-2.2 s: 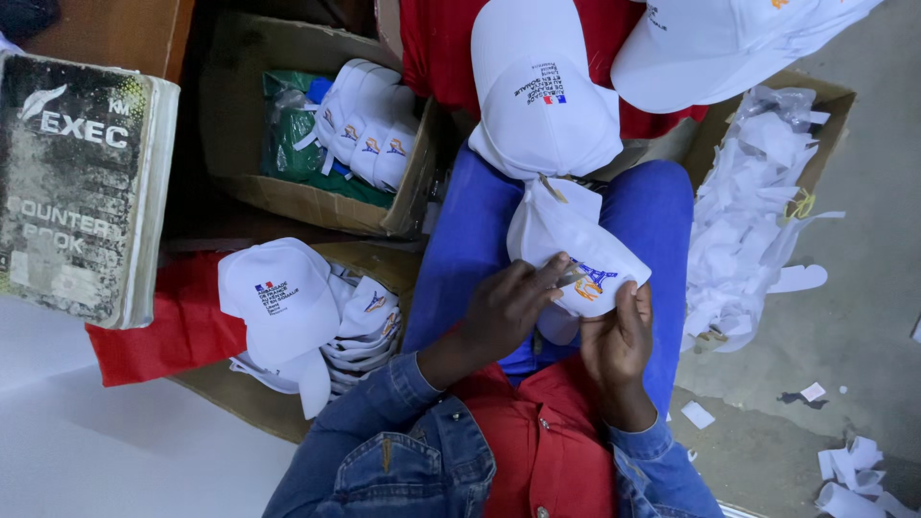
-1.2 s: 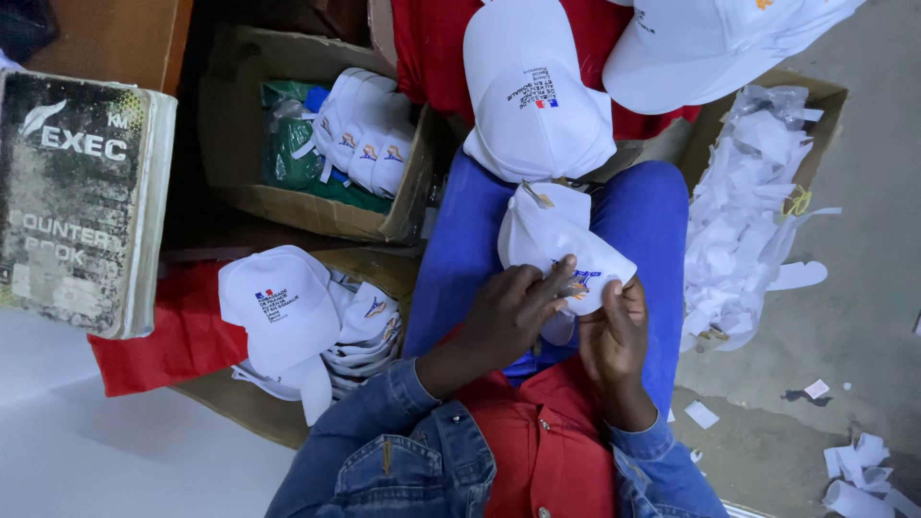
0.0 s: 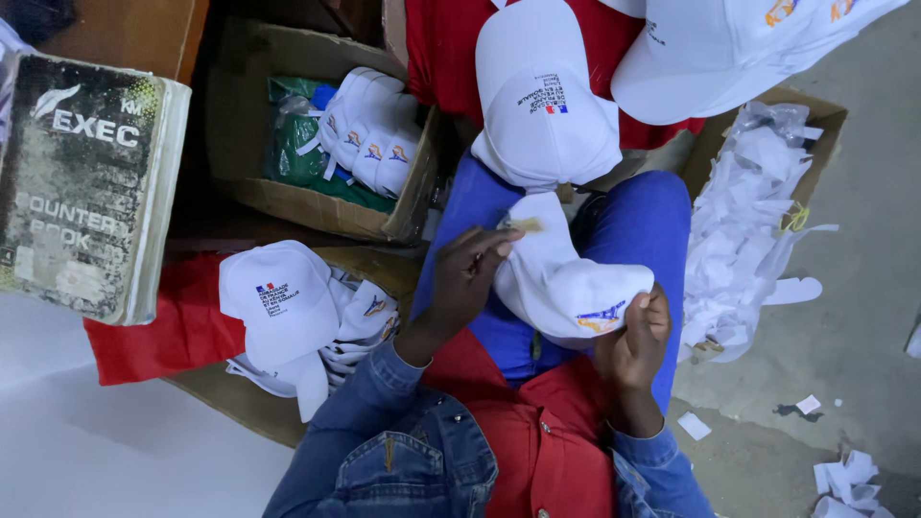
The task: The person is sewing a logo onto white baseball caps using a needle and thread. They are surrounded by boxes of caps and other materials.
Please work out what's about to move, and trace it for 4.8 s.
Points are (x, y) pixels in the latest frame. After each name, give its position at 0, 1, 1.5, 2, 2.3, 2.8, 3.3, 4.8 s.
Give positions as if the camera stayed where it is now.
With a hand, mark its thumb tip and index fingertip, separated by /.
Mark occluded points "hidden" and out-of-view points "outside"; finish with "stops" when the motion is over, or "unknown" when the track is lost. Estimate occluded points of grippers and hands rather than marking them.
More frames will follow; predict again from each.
white embroidered baseball cap: (568, 281) (518, 273) (573, 281) (624, 263) (628, 264) stops
small metal thread snips: hidden (429, 250) (451, 257) hidden hidden hidden hidden hidden
left hand: (510, 243)/(523, 223) (439, 243)/(468, 212) (479, 242)/(507, 219) (566, 336)/(597, 329) (533, 256)/(547, 242) (553, 267)/(550, 257) (562, 295)/(581, 283) (565, 292)/(563, 294)
right hand: (648, 301)/(634, 297) (489, 361)/(487, 361) (579, 299)/(587, 299) (576, 271)/(582, 276) (592, 274)/(587, 275) (593, 264)/(592, 261) (576, 272)/(586, 266) (605, 262)/(602, 248)

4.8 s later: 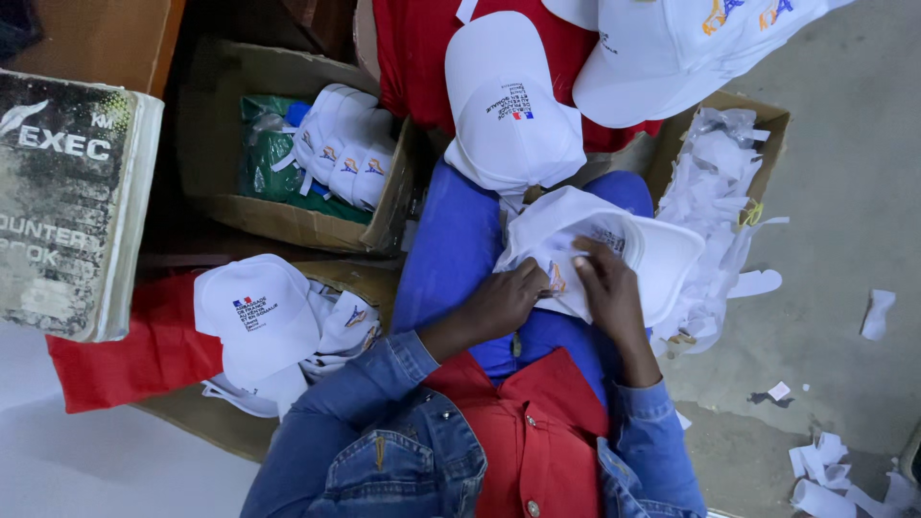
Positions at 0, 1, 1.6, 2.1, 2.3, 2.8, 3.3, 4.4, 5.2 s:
white embroidered baseball cap: (597, 252) (567, 227) (579, 226) (575, 221) (574, 224) (572, 222) (569, 239) (563, 236) (561, 245)
small metal thread snips: hidden (545, 261) (442, 189) hidden hidden hidden (519, 252) (524, 287) (559, 297)
white strip of embroidery backing: hidden hidden (490, 245) (558, 354) (552, 333) hidden hidden (471, 260) (495, 309)
left hand: (540, 288)/(539, 291) (546, 269)/(547, 271) (435, 201)/(438, 204) (576, 320)/(554, 329) (542, 311)/(536, 294) (540, 304)/(557, 290) (518, 254)/(518, 255) (528, 293)/(528, 287) (520, 284)/(514, 288)
right hand: (575, 256)/(572, 244) (575, 294)/(569, 298) (580, 296)/(575, 298) (576, 285)/(580, 277) (576, 292)/(581, 284) (556, 284)/(562, 285) (548, 298)/(554, 295) (541, 289)/(544, 282) (538, 313)/(543, 303)

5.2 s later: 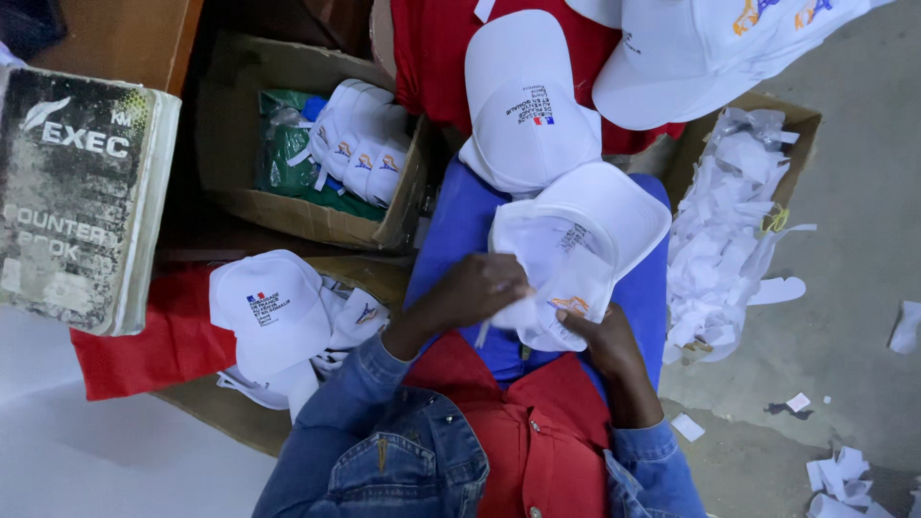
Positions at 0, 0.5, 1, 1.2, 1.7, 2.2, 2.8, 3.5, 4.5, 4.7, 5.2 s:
white embroidered baseball cap: (576, 248) (580, 242) (591, 251) (582, 250) (678, 239) (611, 232) (568, 238) (280, 261) (275, 343) stops
small metal thread snips: (572, 302) (600, 312) (519, 255) hidden hidden hidden hidden (273, 284) (517, 200) (519, 186) (523, 149)
white strip of embroidery backing: (507, 314) (566, 362) (537, 305) (517, 297) (527, 355) (527, 355) (527, 355) (509, 355) (554, 271) (632, 253) hidden
left hand: (533, 288)/(526, 292) (573, 309)/(613, 298) (540, 260)/(532, 266) (523, 263)/(521, 259) (554, 284)/(565, 253) (536, 324)/(575, 295) (549, 329)/(572, 314) (264, 289)/(268, 268) (515, 210)/(515, 173) (529, 166)/(560, 131) (529, 147)/(518, 89)
right hand: (550, 316)/(556, 307) (570, 320)/(575, 327) (593, 295)/(587, 304) (576, 304)/(575, 310) (606, 301)/(615, 315) (646, 286)/(639, 287) (629, 277)/(590, 269) (514, 360)/(492, 324) (572, 269)/(571, 264) (653, 256)/(658, 256) (704, 242)/(744, 229)

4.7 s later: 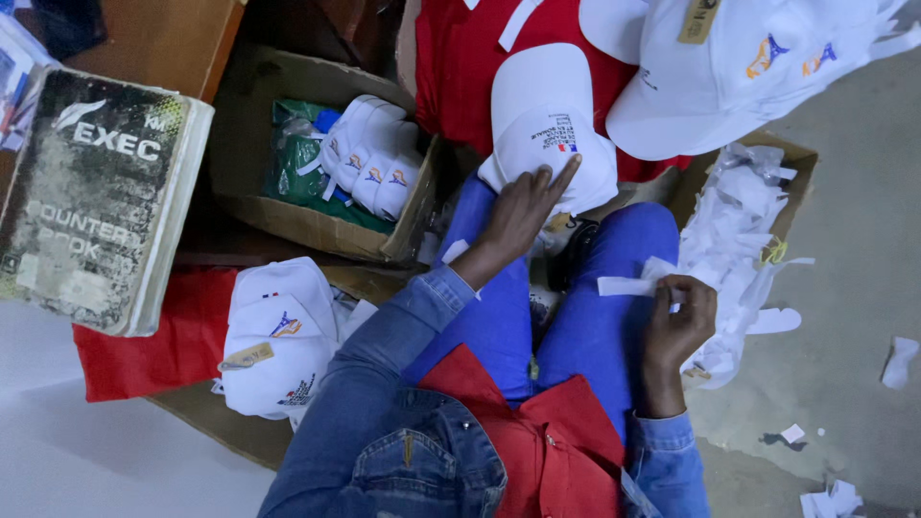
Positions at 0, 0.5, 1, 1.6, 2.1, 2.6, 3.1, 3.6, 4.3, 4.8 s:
white embroidered baseball cap: (551, 132) (556, 129) (501, 111) (516, 252) (548, 290) (572, 310) (569, 303) stops
small metal thread snips: (534, 210) (539, 175) (482, 211) (398, 263) (448, 283) (500, 304) (534, 311) (569, 319) (587, 323) (587, 321)
left hand: (543, 192)/(576, 160) (544, 174)/(539, 120) (478, 154)/(471, 121) (439, 273)/(428, 266) (497, 274)/(503, 255) (530, 308)/(530, 287) (521, 307)/(517, 263) (566, 330)/(575, 292) (581, 336)/(582, 317) (586, 340)/(588, 317)
right hand: (661, 283)/(667, 284) (710, 273)/(747, 261) (623, 272)/(633, 249) (525, 352)/(539, 289) (574, 331)/(582, 311) (575, 332)/(571, 306) (554, 319)/(565, 267) (620, 302)/(591, 296) (619, 305)/(611, 311) (619, 310)/(611, 317)

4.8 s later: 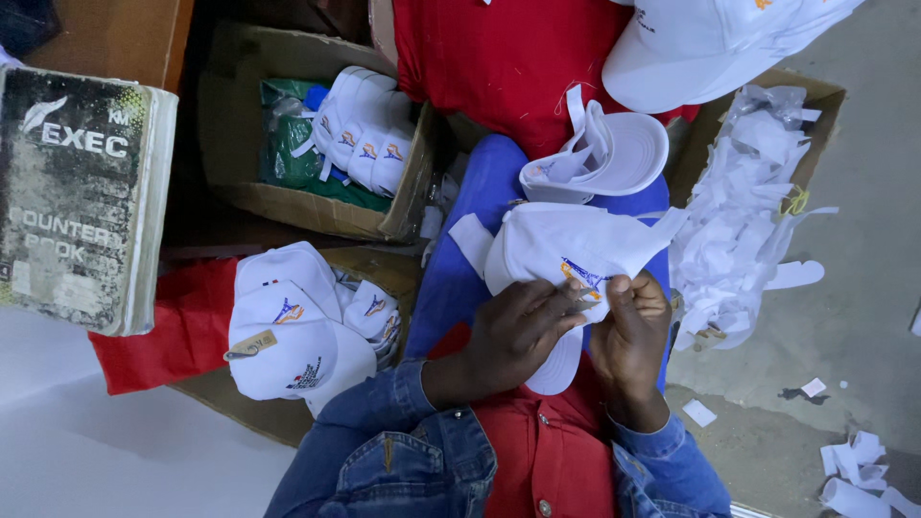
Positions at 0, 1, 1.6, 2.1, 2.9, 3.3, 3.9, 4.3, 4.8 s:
left hand: (582, 315)/(582, 291) (573, 316)/(581, 294) (571, 319)/(581, 297) (561, 314)/(577, 298) (565, 318)/(577, 298) (562, 315)/(571, 298) (559, 307)/(570, 298) (564, 313)/(572, 292) (554, 310)/(571, 298)
right hand: (618, 279)/(610, 287) (617, 283)/(612, 292) (616, 281)/(610, 294) (615, 284)/(611, 297) (615, 284)/(610, 295) (610, 287)/(607, 296) (607, 289)/(605, 292) stops

